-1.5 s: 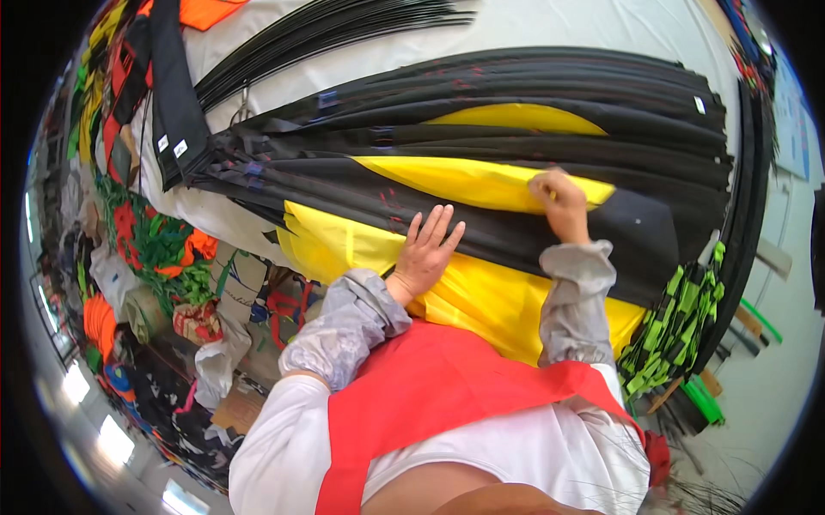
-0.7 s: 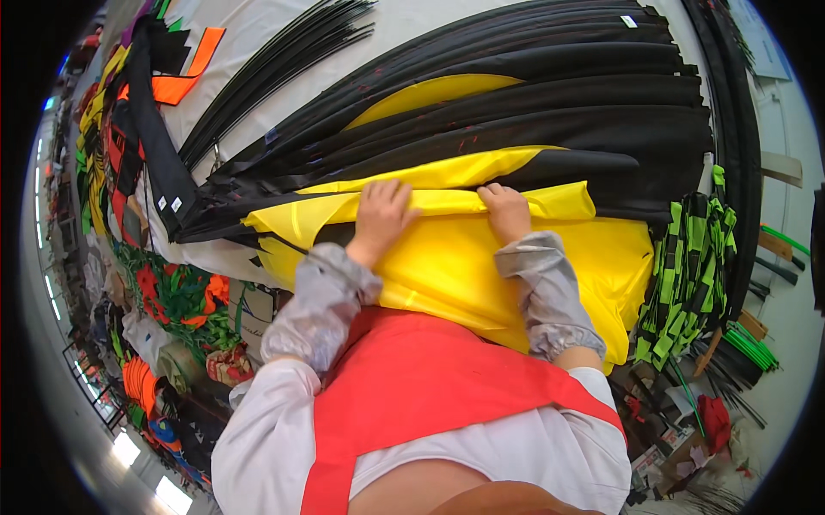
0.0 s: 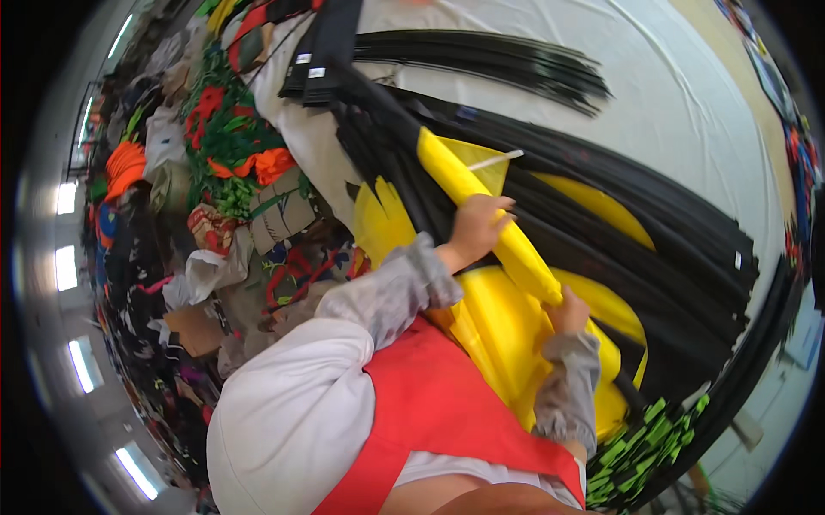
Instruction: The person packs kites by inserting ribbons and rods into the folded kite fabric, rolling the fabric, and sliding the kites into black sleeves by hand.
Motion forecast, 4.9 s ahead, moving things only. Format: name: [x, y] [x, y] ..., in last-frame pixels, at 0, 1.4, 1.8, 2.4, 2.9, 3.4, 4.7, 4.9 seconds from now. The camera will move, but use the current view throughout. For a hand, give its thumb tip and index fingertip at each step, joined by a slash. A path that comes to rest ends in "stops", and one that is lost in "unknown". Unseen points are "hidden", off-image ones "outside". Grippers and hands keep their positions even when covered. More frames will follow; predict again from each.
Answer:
black and yellow kite: [477, 206] [461, 267] [459, 281] [459, 331] [514, 389] [498, 362] hidden hidden
black sleeve with white label: [334, 41] [321, 11] [388, 70] [449, 85] [643, 290] [588, 299] [634, 303] [656, 408]
left hand: [508, 215]/[507, 205] [317, 73]/[315, 64] [433, 215]/[421, 178] [478, 247]/[488, 243] [555, 391]/[579, 372] [494, 357]/[509, 353] [482, 396]/[481, 387] [483, 363]/[484, 358]
right hand: [543, 305]/[558, 295] [507, 431]/[519, 412] [454, 370]/[461, 352] [434, 399]/[460, 373] [493, 395]/[506, 393] [475, 366]/[488, 359] [537, 356]/[548, 348] [584, 445]/[597, 446]

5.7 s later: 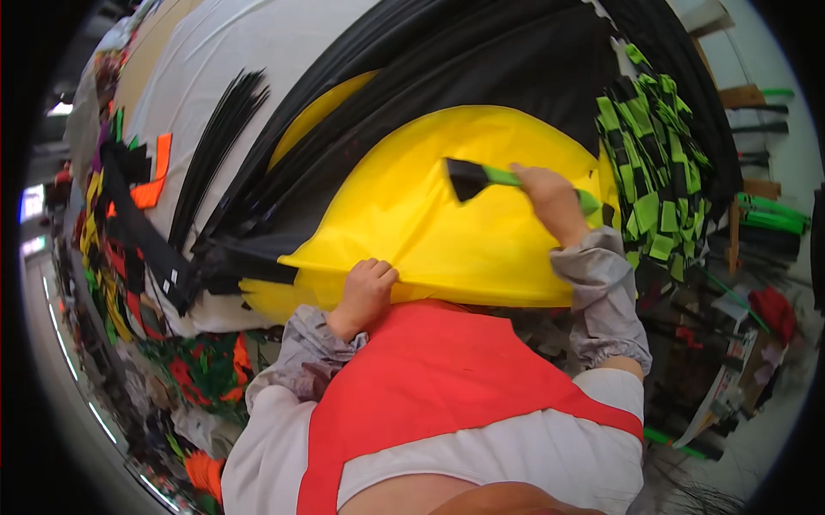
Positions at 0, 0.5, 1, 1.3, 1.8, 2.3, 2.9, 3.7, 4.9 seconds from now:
black and yellow kite: [432, 212] [335, 266] [318, 230] [326, 225] [336, 233] [337, 241] [366, 208] [350, 210] [345, 234]
black sleeve with white label: [142, 232] [142, 232] [142, 232] [142, 232] [142, 232] [142, 232] [142, 232] [142, 232] [157, 257]
green and black ribbon: [516, 182] [397, 286] hidden hidden hidden hidden hidden hidden hidden
left hand: [388, 283]/[389, 282] [306, 318]/[308, 308] [285, 262]/[286, 266] [295, 276]/[289, 261] [331, 259]/[326, 236] [337, 259]/[332, 235] [325, 219]/[320, 223] [349, 190]/[339, 206] [186, 275]/[187, 276]
right hand: [526, 185]/[515, 169] [373, 266]/[367, 250] [312, 191]/[303, 189] [349, 219]/[335, 212] [287, 143]/[281, 136] [250, 133]/[253, 127] [404, 189]/[407, 181] [427, 185]/[412, 147] [407, 284]/[413, 258]

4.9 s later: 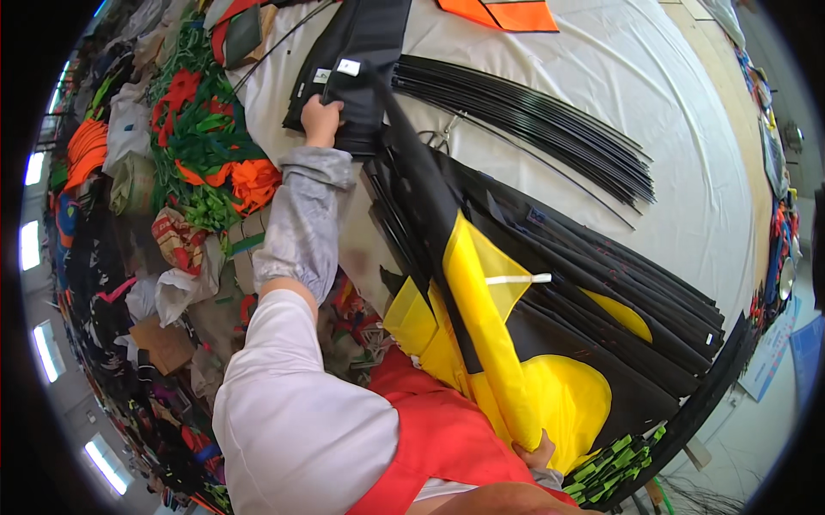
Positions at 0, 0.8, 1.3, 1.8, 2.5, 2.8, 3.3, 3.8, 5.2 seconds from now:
black and yellow kite: [480, 303] [491, 335] [495, 394] [525, 440] [534, 439] [525, 440] hidden hidden hidden
black sleeve with white label: [365, 51] [433, 58] [523, 274] [656, 388] [632, 426] [621, 431] [599, 431] [620, 419] hidden
left hand: [340, 102]/[334, 98] [451, 196]/[433, 156] [506, 336]/[519, 329] [588, 424]/[589, 416] [551, 412]/[551, 413] [539, 418]/[536, 414] [523, 419]/[521, 415] [518, 423]/[518, 415] [481, 420]/[487, 415]
right hand: [513, 441]/[529, 432] [488, 472]/[489, 454] [475, 418]/[499, 381] [503, 463]/[526, 449] [527, 444]/[516, 439] [516, 445]/[511, 440] [511, 445]/[527, 445] [535, 411]/[539, 412] [581, 464]/[585, 463]

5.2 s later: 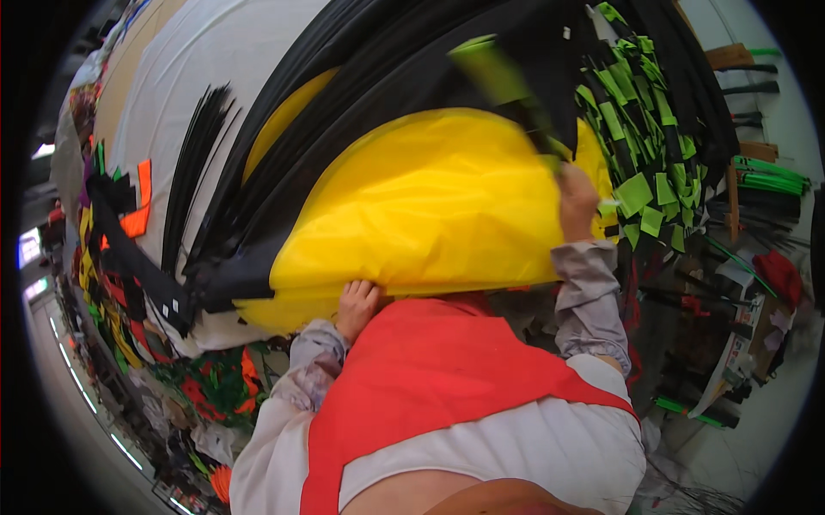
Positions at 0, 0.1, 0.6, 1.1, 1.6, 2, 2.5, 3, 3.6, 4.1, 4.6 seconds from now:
black and yellow kite: [432, 200] [417, 220] [344, 253] [326, 223] [335, 241] [348, 249] [360, 227] [360, 211] [309, 225] [333, 217] [337, 247]
black sleeve with white label: [132, 257] [132, 257] [132, 257] [132, 257] [132, 257] [132, 257] [132, 257] [132, 257] [132, 257] [132, 257] [146, 302]
green and black ribbon: [516, 103] [446, 180] hidden hidden hidden hidden hidden hidden hidden hidden hidden
thin black rod: [215, 161] [215, 161] [215, 161] [215, 161] [215, 161] [213, 183] [347, 230] hidden hidden hidden hidden
left hand: [379, 300]/[379, 291] [375, 304]/[375, 296] [326, 278]/[323, 274] [286, 252]/[284, 246] [343, 275]/[331, 253] [355, 275]/[340, 252] [347, 259]/[336, 236] [331, 217]/[323, 224] [327, 194]/[318, 188] [195, 305]/[194, 317] [188, 324]/[189, 326]
right hand: [556, 176]/[558, 169] [493, 192]/[489, 186] [398, 209]/[393, 197] [320, 195]/[315, 191] [286, 199]/[285, 194] [231, 156]/[231, 150] [425, 190]/[430, 186] [406, 188]/[392, 178] [393, 206]/[387, 181] [412, 259]/[408, 232] [401, 283]/[400, 257]

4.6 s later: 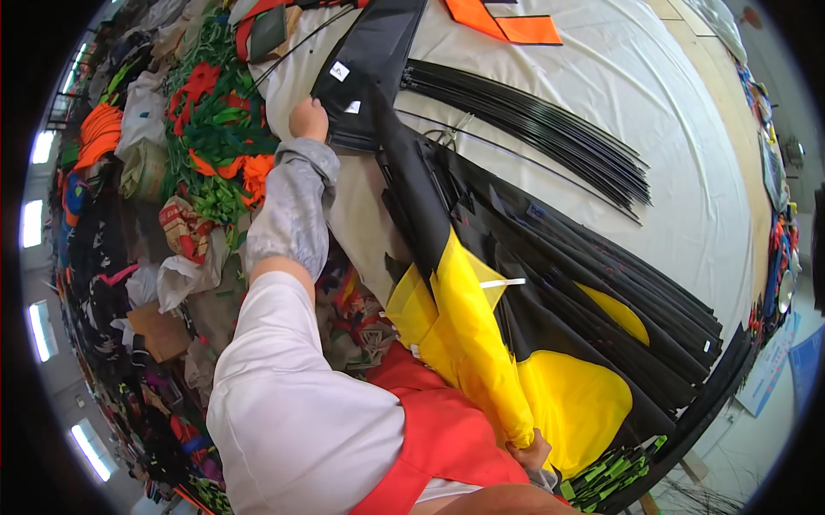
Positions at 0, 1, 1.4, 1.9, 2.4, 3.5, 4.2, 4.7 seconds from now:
black and yellow kite: [470, 309] [496, 371] [494, 377] [500, 398] [518, 457] [507, 430] hidden hidden
black sleeve with white label: [367, 51] [455, 140] [480, 229] [533, 262] [654, 388] [595, 447] [611, 439] [615, 514]
left hand: [320, 108]/[314, 107] [427, 167]/[425, 149] [470, 308]/[481, 279] [528, 297]/[532, 300] [563, 468]/[579, 454] [497, 437]/[498, 439] [502, 430]/[500, 423] [505, 419]/[510, 417]
right hand: [507, 441]/[524, 432] [509, 506]/[523, 507] [480, 454]/[487, 432] [480, 472]/[507, 437] [512, 457]/[516, 453] [510, 431]/[507, 426] [531, 415]/[544, 417] outside

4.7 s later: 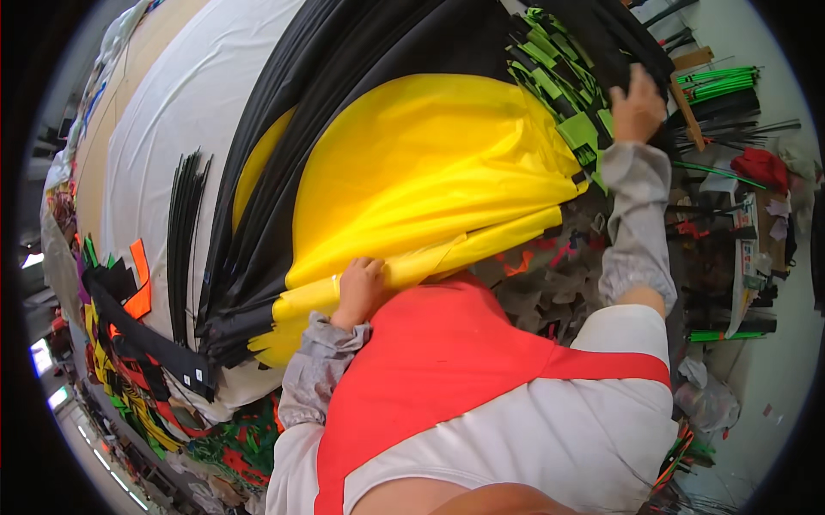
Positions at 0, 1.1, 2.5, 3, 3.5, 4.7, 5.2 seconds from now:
black and yellow kite: [412, 180] [380, 239] [350, 281] [346, 280] [352, 247] [314, 251] [341, 274]
thin black rod: [185, 267] [185, 267] [185, 267] [183, 253] [345, 250] hidden hidden
left hand: [381, 274]/[379, 268] [380, 312]/[383, 301] [361, 310]/[339, 290] [355, 308]/[336, 286] [325, 279]/[317, 278] [231, 358]/[233, 361] [211, 387]/[210, 390]
right hand: [615, 84]/[630, 72] [419, 200]/[407, 197] [238, 245]/[237, 240] [217, 220]/[215, 217] [376, 230]/[382, 227] [389, 226]/[380, 205] [394, 266]/[387, 243]

